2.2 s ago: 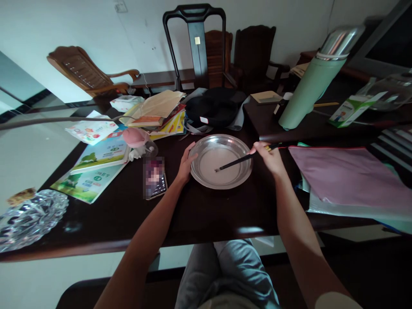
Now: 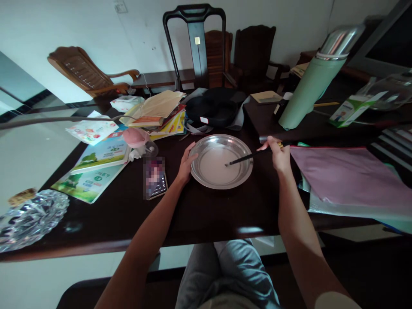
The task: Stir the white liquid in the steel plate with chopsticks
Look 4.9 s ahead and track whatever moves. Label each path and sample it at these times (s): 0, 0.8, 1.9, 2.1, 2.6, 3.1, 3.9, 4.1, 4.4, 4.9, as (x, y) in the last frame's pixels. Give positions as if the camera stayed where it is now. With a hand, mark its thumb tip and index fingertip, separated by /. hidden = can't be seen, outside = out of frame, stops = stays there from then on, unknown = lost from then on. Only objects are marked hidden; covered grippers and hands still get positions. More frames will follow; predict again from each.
pair of black chopsticks with gold bands: (257, 154) (252, 150) (254, 155) (245, 153) (250, 151) (255, 151) (246, 152) (257, 155) (250, 151) (255, 150)
right hand: (266, 135)/(261, 149) (257, 140)/(253, 149) (260, 138)/(257, 152) (250, 145)/(248, 153) (254, 142)/(251, 150) (260, 138)/(255, 149) (251, 144)/(249, 151) (267, 135)/(261, 150) (256, 141)/(251, 149) (261, 138)/(256, 149)

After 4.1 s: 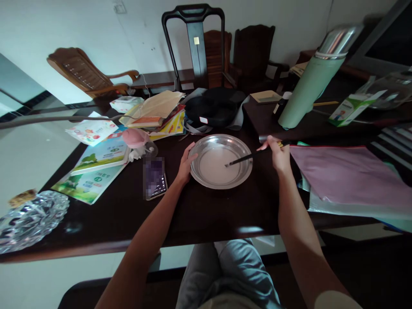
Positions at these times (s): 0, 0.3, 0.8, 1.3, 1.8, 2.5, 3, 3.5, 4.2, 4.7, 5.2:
pair of black chopsticks with gold bands: (257, 154) (250, 151) (254, 149) (255, 153) (254, 155) (250, 150) (255, 150) (255, 153) (244, 154) (248, 151) (254, 150)
right hand: (266, 135)/(261, 149) (255, 141)/(251, 149) (260, 137)/(256, 148) (263, 136)/(258, 149) (261, 138)/(257, 151) (255, 141)/(251, 149) (261, 137)/(256, 148) (264, 136)/(259, 149) (249, 145)/(247, 153) (253, 141)/(251, 151) (260, 137)/(256, 148)

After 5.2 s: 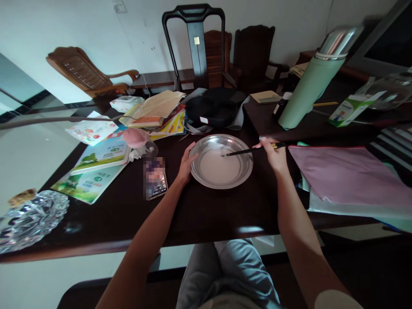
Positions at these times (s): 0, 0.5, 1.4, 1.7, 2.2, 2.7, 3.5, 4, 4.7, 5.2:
pair of black chopsticks with gold bands: (254, 150) (256, 152) (256, 152) (245, 153) (248, 151) (253, 150) (245, 154) (247, 153) stops
right hand: (261, 137)/(257, 148) (264, 136)/(259, 149) (264, 136)/(259, 149) (250, 145)/(248, 152) (252, 142)/(249, 150) (257, 140)/(254, 149) (249, 145)/(248, 153) (252, 143)/(250, 151) (257, 139)/(255, 152) (254, 141)/(253, 153)

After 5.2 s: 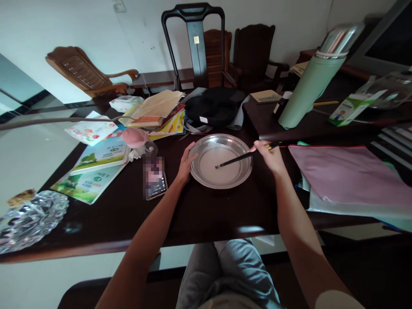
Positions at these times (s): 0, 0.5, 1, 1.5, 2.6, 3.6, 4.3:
pair of black chopsticks with gold bands: (248, 155) (246, 155) (245, 155) (245, 152) (257, 154) (255, 155) (247, 152)
right hand: (254, 141)/(253, 152) (252, 142)/(250, 153) (250, 144)/(249, 154) (251, 144)/(248, 151) (266, 135)/(262, 149) (263, 136)/(259, 150) (252, 143)/(250, 151)

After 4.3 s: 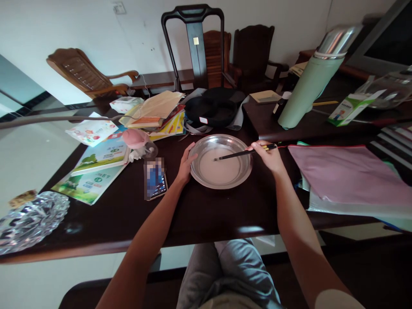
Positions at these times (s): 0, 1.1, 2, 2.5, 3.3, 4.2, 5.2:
pair of black chopsticks with gold bands: (247, 153) (254, 155) (253, 156) (248, 157) (256, 154) (254, 155) (246, 156)
right hand: (251, 143)/(250, 151) (261, 138)/(258, 151) (259, 138)/(256, 152) (253, 143)/(252, 154) (265, 136)/(261, 150) (260, 138)/(257, 151) (251, 143)/(250, 153)

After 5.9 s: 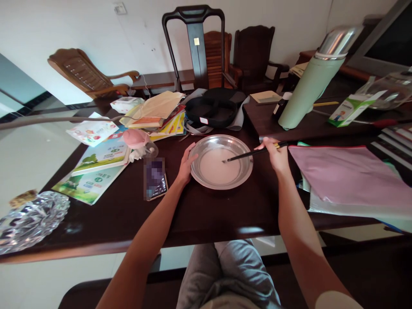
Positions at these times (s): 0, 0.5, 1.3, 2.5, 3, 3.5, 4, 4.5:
pair of black chopsticks with gold bands: (255, 153) (256, 154) (255, 152) (245, 155) (245, 154) (249, 152) (253, 152) (256, 155)
right hand: (262, 137)/(258, 150) (263, 137)/(260, 151) (262, 138)/(258, 149) (250, 146)/(249, 154) (249, 145)/(248, 153) (253, 142)/(250, 151) (258, 139)/(255, 150) (262, 137)/(259, 151)

